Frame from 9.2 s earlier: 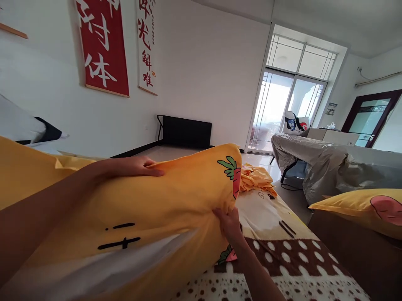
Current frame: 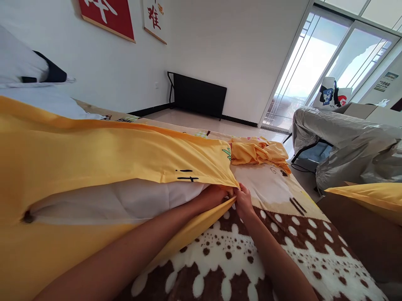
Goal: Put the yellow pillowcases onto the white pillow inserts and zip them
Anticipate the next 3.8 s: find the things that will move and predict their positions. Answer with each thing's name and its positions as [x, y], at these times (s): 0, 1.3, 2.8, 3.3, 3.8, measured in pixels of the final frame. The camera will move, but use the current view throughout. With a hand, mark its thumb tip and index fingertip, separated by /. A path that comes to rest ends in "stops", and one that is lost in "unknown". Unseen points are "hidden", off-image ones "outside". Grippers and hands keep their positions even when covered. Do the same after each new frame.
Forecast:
left hand: [228, 198]/[231, 201] [226, 190]/[235, 190] [226, 197]/[233, 197] [228, 196]/[236, 196] unknown
right hand: [233, 186]/[230, 185] [230, 188]/[228, 187] [231, 195]/[230, 188] stops

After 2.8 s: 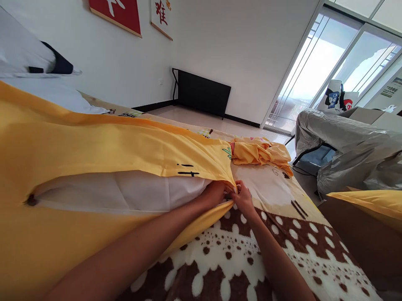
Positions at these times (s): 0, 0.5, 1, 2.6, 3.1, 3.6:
yellow carrot-print pillowcase: [107, 159] [106, 158] [107, 160] [106, 165] [101, 158] [89, 195]
white pillow insert: [122, 192] [123, 193] hidden [131, 199] [127, 192] [124, 167]
right hand: [232, 194]/[232, 187] [232, 190]/[231, 185] [231, 192]/[231, 185] [227, 191]/[227, 198] [235, 190]/[230, 191] [229, 193]/[232, 186]

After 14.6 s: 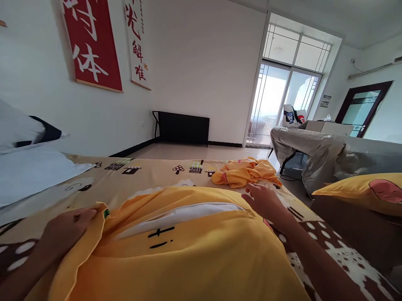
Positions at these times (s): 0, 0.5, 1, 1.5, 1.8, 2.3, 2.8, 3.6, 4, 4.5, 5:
yellow carrot-print pillowcase: [185, 244] [190, 248] [198, 238] [189, 221] [191, 203] [184, 205] [176, 208] [177, 212] [171, 212] [168, 213] [167, 215]
white pillow insert: [179, 216] [176, 225] [187, 217] [181, 218] [177, 225] [172, 230] [165, 234] [165, 244] [160, 244] [157, 248] [156, 248]
left hand: [92, 211]/[91, 220] [119, 234]/[115, 244] [147, 195]/[149, 192] [241, 223]/[242, 222] [235, 220]/[243, 218] [236, 224]/[244, 208] [240, 221]/[241, 215] [244, 212]/[247, 201] [241, 217]/[245, 206] [243, 222]/[241, 222] [243, 212]/[244, 209]
right hand: [245, 196]/[247, 198] [231, 221]/[234, 226] [238, 208]/[236, 207] [240, 208]/[237, 210] [244, 205]/[241, 204] [248, 202]/[242, 201] [245, 203]/[236, 198] [254, 202]/[247, 201] [241, 200]/[239, 196] [247, 201]/[240, 195] [243, 197]/[241, 197]

